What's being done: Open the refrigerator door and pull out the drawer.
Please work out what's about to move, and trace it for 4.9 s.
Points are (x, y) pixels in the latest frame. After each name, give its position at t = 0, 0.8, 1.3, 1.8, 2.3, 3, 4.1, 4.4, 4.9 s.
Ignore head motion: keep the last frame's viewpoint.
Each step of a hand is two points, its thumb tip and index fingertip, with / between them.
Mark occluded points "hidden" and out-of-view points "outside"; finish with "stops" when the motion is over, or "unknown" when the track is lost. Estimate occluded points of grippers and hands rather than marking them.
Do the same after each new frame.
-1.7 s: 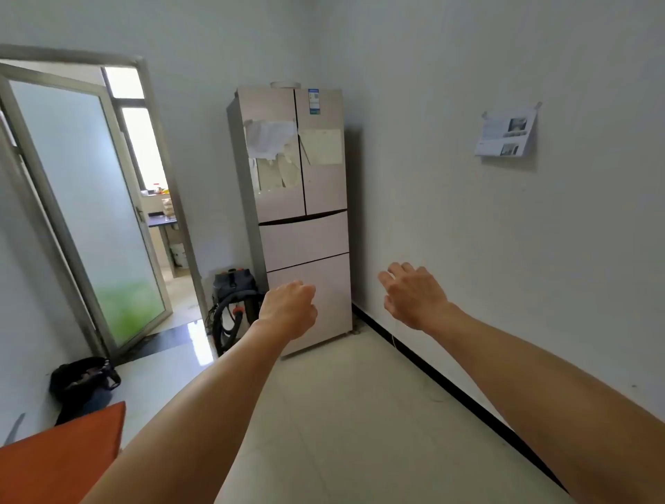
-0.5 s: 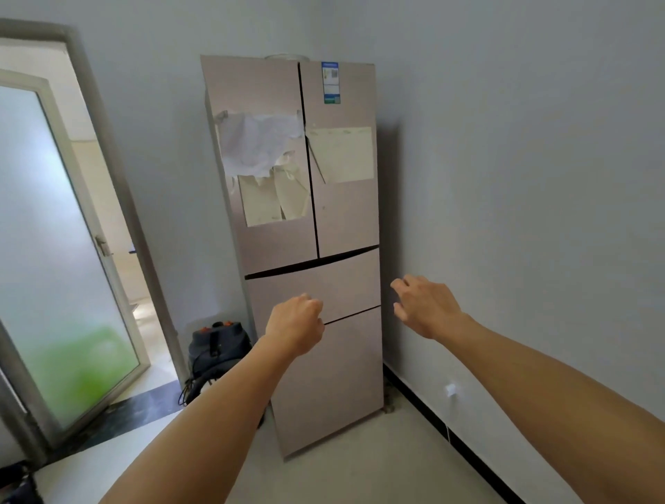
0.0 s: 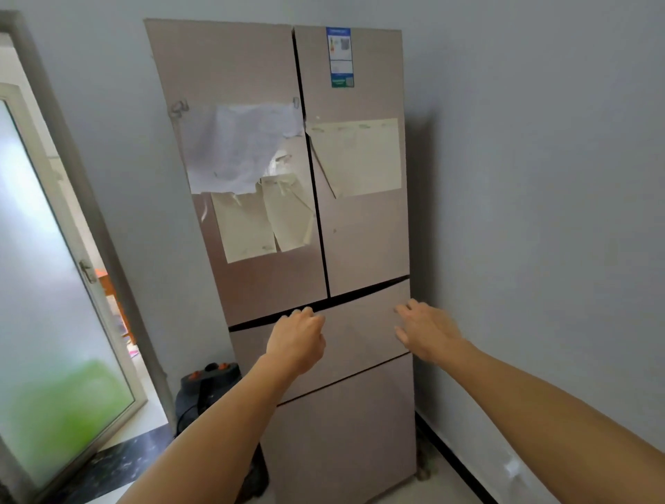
right upper refrigerator door: (356, 164) (355, 185) (358, 186) (379, 182) (422, 161) (433, 148) (438, 165) stops
left upper refrigerator door: (249, 177) (249, 177) (249, 177) (249, 177) (249, 177) (249, 177) (249, 177) (249, 177) (243, 203)
left hand: (320, 326)/(319, 323) (326, 249)/(333, 239) (330, 250)/(338, 238) (382, 265)/(384, 254) (391, 219)/(388, 205) (434, 189)/(426, 183) (370, 260)/(368, 258) (304, 303)/(308, 305) (271, 303)/(280, 315)
right hand: (395, 323)/(398, 310) (363, 269)/(368, 288) (367, 272)/(358, 285) (390, 284)/(384, 289) (459, 269)/(453, 281) (462, 253)/(458, 237) (420, 254)/(415, 253) (355, 256)/(351, 252) (305, 218)/(307, 198)

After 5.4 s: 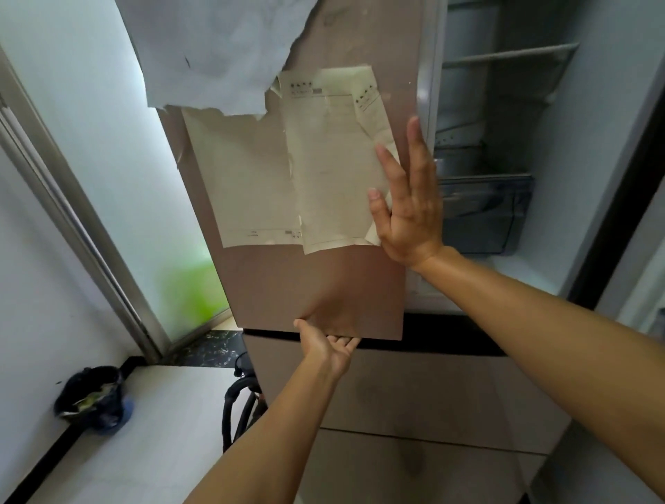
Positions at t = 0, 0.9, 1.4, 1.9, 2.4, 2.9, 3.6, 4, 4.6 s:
left upper refrigerator door: (291, 135) (243, 140) (47, 134) (61, 114) (114, 115) (142, 170) stops
clear plastic refrigerator drawer: (483, 215) (483, 215) (483, 215) (483, 215) (483, 215) (483, 215) (402, 205) (394, 203) (399, 240)
left hand: (300, 314)/(327, 326) (237, 367)/(262, 384) (1, 421)/(57, 422) (20, 358)/outside outside (188, 293)/(193, 274) (346, 208)/(345, 182) (334, 214)/(340, 196) (316, 235)/(330, 220)
right hand: (374, 185)/(384, 142) (337, 285)/(368, 218) (265, 343)/(271, 311) (190, 382)/(212, 341) (150, 378)/(168, 346) (320, 294)/(335, 274) (459, 206)/(452, 174) (473, 211)/(457, 186) (498, 234)/(483, 217)

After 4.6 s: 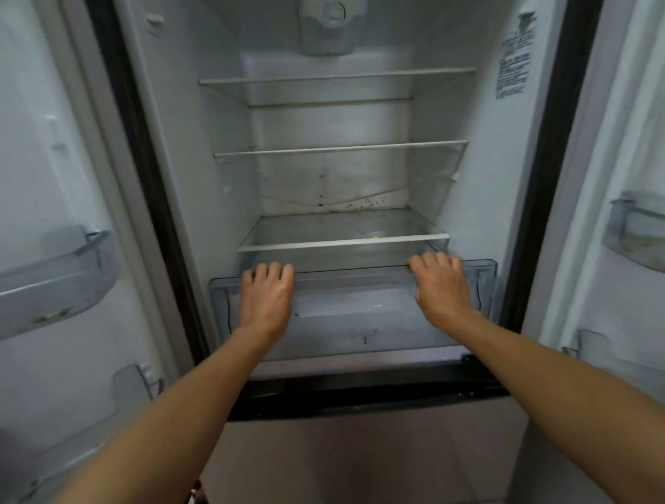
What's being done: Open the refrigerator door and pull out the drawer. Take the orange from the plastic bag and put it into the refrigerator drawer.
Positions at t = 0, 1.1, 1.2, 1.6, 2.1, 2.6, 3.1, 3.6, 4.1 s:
clear plastic refrigerator drawer: (353, 310) (332, 376) stops
left hand: (266, 302)/(280, 285) outside outside unknown
right hand: (433, 289)/(419, 275) outside/(185, 493) outside unknown

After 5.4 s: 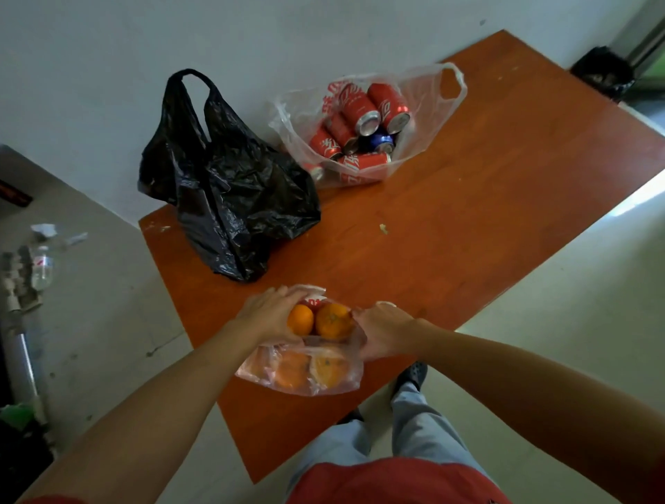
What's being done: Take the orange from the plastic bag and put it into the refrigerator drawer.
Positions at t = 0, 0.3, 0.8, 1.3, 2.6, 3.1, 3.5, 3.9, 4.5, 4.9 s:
clear plastic bag of oranges: (301, 351) (305, 351) (314, 340) stops
small bright orange: (300, 319) (300, 319) (303, 313) (310, 321) outside outside outside hidden hidden outside
brownish orange: (334, 321) (328, 320) (366, 302) (394, 306) outside outside outside hidden hidden outside
left hand: (305, 345)/(308, 288) (308, 343)/(308, 292) (309, 331)/(322, 298) (310, 331)/(322, 313) outside outside outside unknown
right hand: (350, 355)/(357, 326) (319, 332)/(327, 300) (355, 321)/(363, 282) (379, 319)/(388, 285) outside outside outside unknown

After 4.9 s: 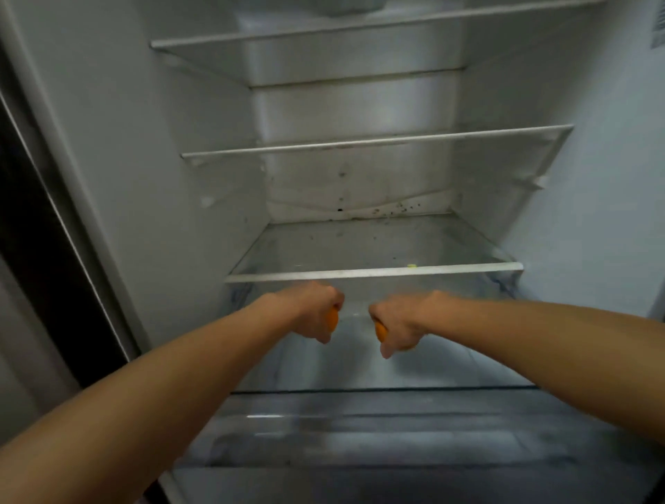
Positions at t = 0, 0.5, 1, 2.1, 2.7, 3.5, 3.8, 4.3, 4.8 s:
small bright orange: (329, 318) (350, 319) (343, 329) stops
brownish orange: (382, 330) (387, 318) (386, 310) stops
left hand: (328, 338)/(336, 312) (349, 327)/(355, 308) (343, 322)/(351, 303) unknown
right hand: (383, 354)/(383, 328) (388, 334)/(379, 308) (412, 334)/(404, 305) unknown

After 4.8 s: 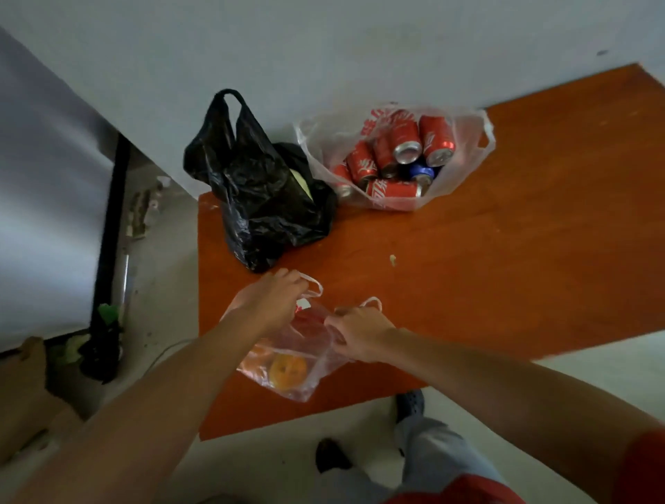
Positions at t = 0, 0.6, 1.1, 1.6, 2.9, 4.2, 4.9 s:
clear plastic bag of oranges: (291, 348) (274, 348) (264, 353) (268, 343) hidden hidden hidden
bright orange: (257, 358) (257, 358) (258, 351) (279, 338) outside hidden hidden
yellowish orange: (288, 371) (288, 371) (287, 369) (326, 355) outside hidden hidden
left hand: (297, 302)/(311, 285) (282, 337)/(287, 325) (258, 358)/(285, 343) (269, 347)/(296, 324) outside unknown
right hand: (331, 341)/(330, 328) (270, 378)/(289, 338) (267, 384)/(302, 350) (302, 368)/(340, 336) outside unknown

